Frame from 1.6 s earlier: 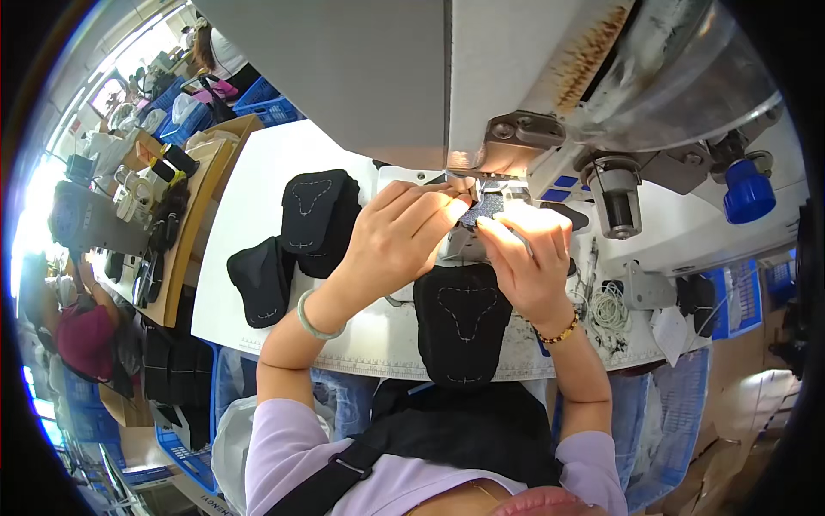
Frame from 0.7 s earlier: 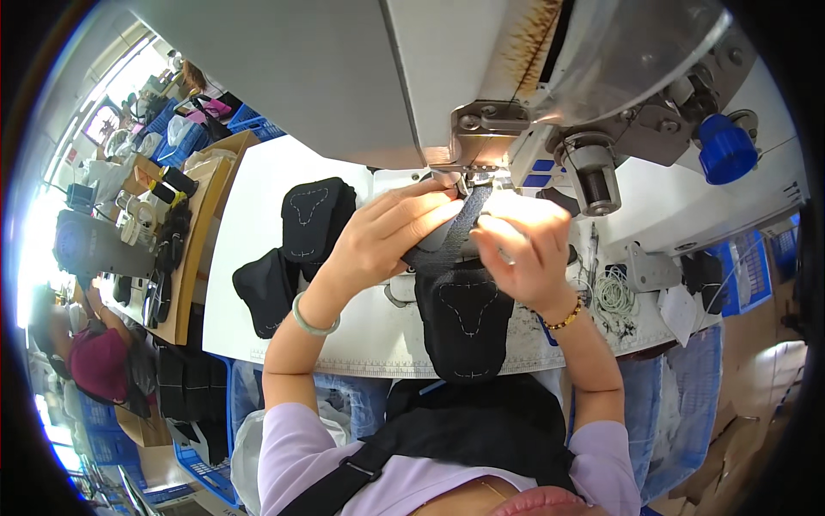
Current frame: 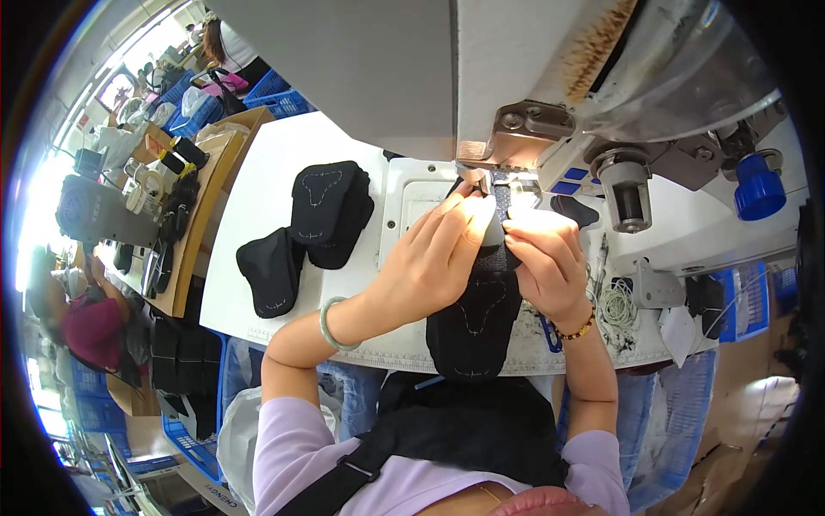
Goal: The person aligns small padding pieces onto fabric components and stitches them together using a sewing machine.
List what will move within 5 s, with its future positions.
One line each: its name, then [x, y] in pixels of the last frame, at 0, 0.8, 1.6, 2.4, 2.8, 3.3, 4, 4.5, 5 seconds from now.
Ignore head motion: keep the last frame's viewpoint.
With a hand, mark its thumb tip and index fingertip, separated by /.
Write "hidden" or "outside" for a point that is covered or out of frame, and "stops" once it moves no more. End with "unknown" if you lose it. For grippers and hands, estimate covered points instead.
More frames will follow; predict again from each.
black mesh fabric piece with patch: [495, 239] [483, 215] [462, 190] [453, 217] [456, 222] [477, 228] [494, 226] [477, 221] [481, 217]
left hand: [453, 247]/[485, 206] [449, 211]/[469, 188] [442, 153]/[444, 154] [452, 180]/[470, 173] [451, 195]/[465, 179] [471, 211]/[478, 192] [484, 213]/[481, 203] [461, 189]/[470, 184] [451, 180]/[462, 177]
right hand: [510, 248]/[509, 240] [508, 234]/[496, 216] [500, 221]/[500, 205] [483, 241]/[477, 221] [495, 245]/[480, 234] [516, 248]/[506, 230] [524, 240]/[521, 218] [522, 246]/[501, 225] [513, 249]/[503, 219]

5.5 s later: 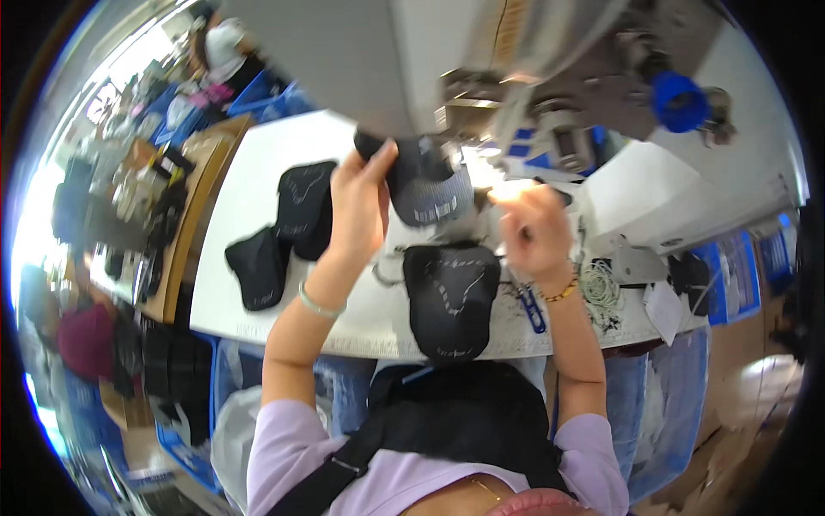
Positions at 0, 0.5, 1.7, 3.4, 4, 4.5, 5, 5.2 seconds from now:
black mesh fabric piece with patch: [419, 178] [255, 258] [256, 266] stops
black mesh fabric piece: [451, 299] [451, 299] [452, 304] [443, 262] [433, 213] [454, 205] stops
small black Y-shaped padding piece: hidden [534, 252] hidden [448, 230] [435, 178] [443, 176] [452, 175] [455, 177]
left hand: [389, 144]/[395, 139] [228, 244]/[224, 246] [437, 272]/[427, 253] [439, 234]/[450, 229] [413, 171]/[430, 169] [439, 161]/[452, 159] [445, 173]/[453, 164] [446, 172]/[454, 163]
right hand: [506, 212]/[499, 197] [573, 175]/[568, 161] [521, 254]/[531, 255] [502, 250]/[523, 238] [459, 230]/[448, 199] [473, 228]/[475, 189] [483, 225]/[474, 198] [490, 217]/[474, 195]

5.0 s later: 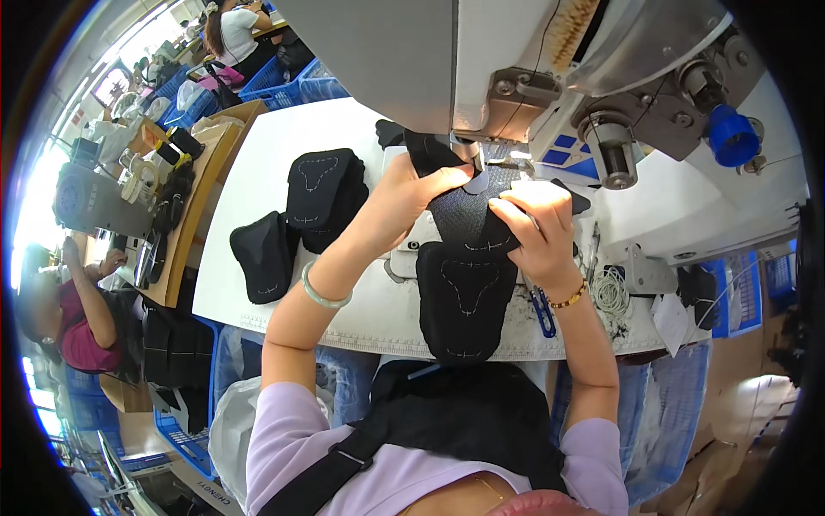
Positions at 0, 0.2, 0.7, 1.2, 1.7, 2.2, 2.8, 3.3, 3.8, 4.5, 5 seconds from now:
black mesh fabric piece: [467, 200] [469, 204] [463, 206] [466, 199] [468, 194] [470, 194] [467, 191] [457, 188] [465, 202] [476, 198] [484, 195]
small black Y-shaped padding piece: [469, 174] [472, 176] [460, 171] [458, 171] [445, 164] [434, 169] [440, 171] [441, 183] [465, 203] [485, 200] [490, 202]
left hand: [463, 172]/[472, 164] [464, 172]/[472, 163] [457, 169]/[467, 163] [452, 166]/[464, 163] [457, 167]/[465, 170] [459, 172]/[465, 174] [408, 154]/[451, 168] [447, 171]/[455, 160] [467, 197]/[465, 193] [461, 230]/[475, 182] [464, 215]/[482, 202]
right hand: [499, 227]/[491, 200] [507, 220]/[492, 197] [498, 221]/[479, 196] [494, 228]/[482, 208] [514, 211]/[502, 192] [541, 213]/[520, 185] [542, 190]/[536, 161] [542, 190]/[556, 173] [505, 222]/[524, 213] [514, 232]/[508, 220] [519, 223]/[517, 212]

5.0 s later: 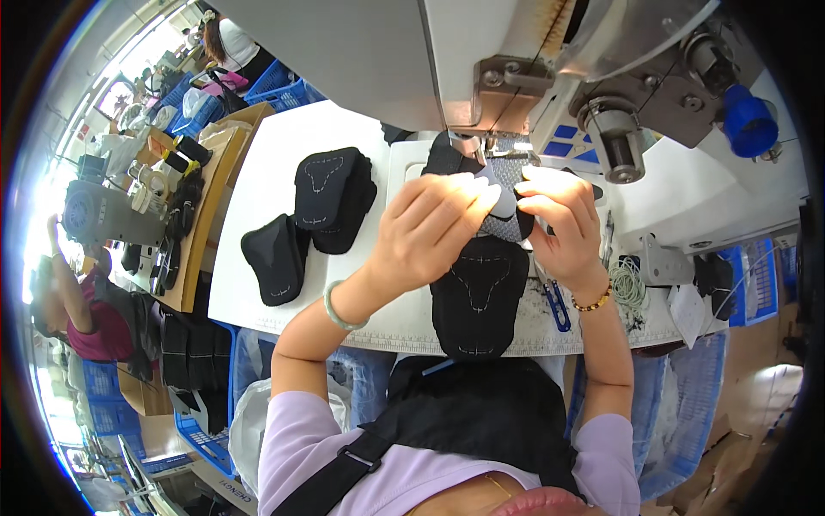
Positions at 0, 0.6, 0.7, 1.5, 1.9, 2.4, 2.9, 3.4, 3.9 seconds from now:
black mesh fabric piece: [490, 187] [490, 188] [489, 188] [474, 174] [479, 176] [482, 174] [470, 185] [475, 208] [489, 212]
small black Y-shaped padding piece: [496, 193] [492, 190] [492, 190] [468, 166] [470, 164] [468, 177] [465, 190] [463, 203] [484, 199]
left hand: [470, 208]/[488, 194] [460, 206]/[482, 188] [459, 202]/[481, 187] [438, 171]/[458, 160] [442, 178]/[461, 166] [443, 192]/[461, 174] [450, 204]/[462, 178] [436, 212]/[474, 180] [448, 217]/[480, 177]
right hand: [527, 214]/[524, 203] [521, 215]/[514, 207] [520, 214]/[512, 205] [494, 202]/[490, 186] [487, 203]/[487, 187] [496, 206]/[495, 190] [505, 189]/[507, 165] [487, 224]/[495, 213] [507, 233]/[504, 217]

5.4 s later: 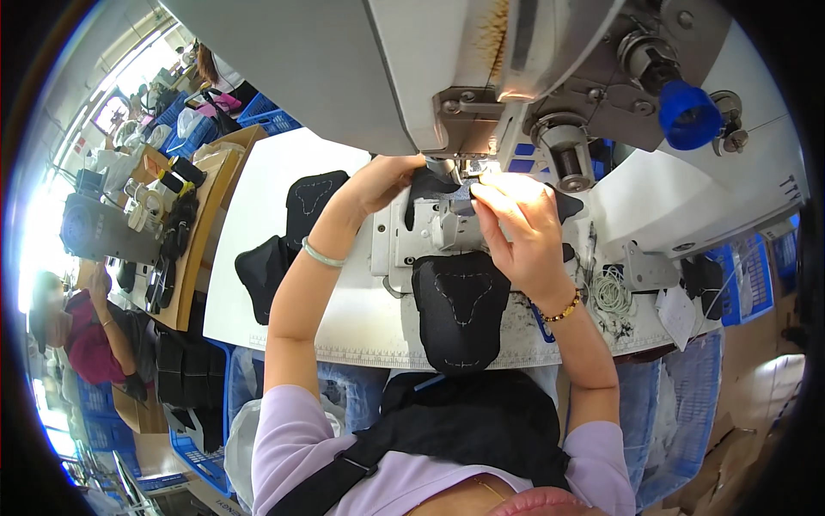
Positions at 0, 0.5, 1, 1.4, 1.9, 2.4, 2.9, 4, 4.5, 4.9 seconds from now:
black mesh fabric piece: [436, 187] [426, 205] [439, 218] [447, 217] [469, 229] [466, 219] [450, 211] [260, 220] [265, 279] [265, 279]
small black Y-shaped padding piece: [436, 178] [433, 184] [431, 205] [436, 211] [450, 213] [437, 194] [435, 179] [254, 208] [261, 272] [261, 272]
small black Y-shaped padding piece: hidden hidden hidden hidden hidden hidden hidden [548, 247] [539, 251] [470, 290]
left hand: [429, 158]/[434, 159] [429, 178]/[444, 172] [433, 189]/[443, 176] [438, 200]/[444, 190] [470, 221]/[469, 207] [460, 202]/[454, 182] [438, 181]/[446, 176] [246, 211]/[253, 201] [355, 267]/[341, 242] [450, 289]/[443, 267]
right hand: [480, 210]/[478, 192] [469, 222]/[466, 204] [474, 239]/[458, 217] [489, 231]/[474, 214] [508, 232]/[499, 211] [502, 228]/[490, 210] [500, 234]/[476, 210] [550, 258]/[560, 254] [544, 264]/[551, 268] [475, 302]/[480, 299]

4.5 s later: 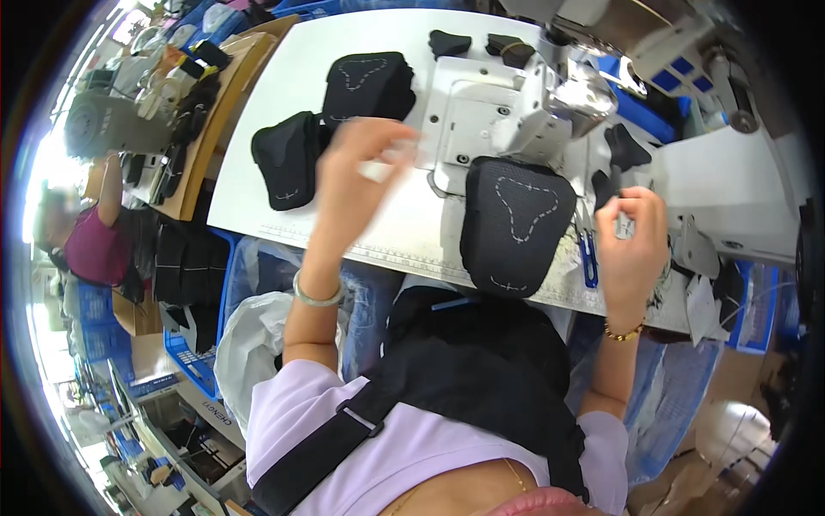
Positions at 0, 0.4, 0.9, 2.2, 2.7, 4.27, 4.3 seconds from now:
black mesh fabric piece: [516, 226] [523, 230] [549, 168] [546, 169] [554, 124] [543, 112] [545, 113]
small black Y-shaped padding piece: [611, 191] [531, 209] [559, 156] [546, 141] [536, 82] stops
left hand: [405, 154]/[393, 123] [507, 202]/[506, 176] [547, 148]/[557, 152] [537, 131]/[546, 131] [527, 69]/[541, 68] [521, 73]/[533, 76] [522, 74]/[535, 76]
right hand: [612, 206]/[620, 213] [532, 224]/[541, 222] [556, 187]/[580, 181] [576, 189]/[557, 184] [566, 147]/[564, 106] [572, 156]/[556, 104] [572, 154]/[557, 105]

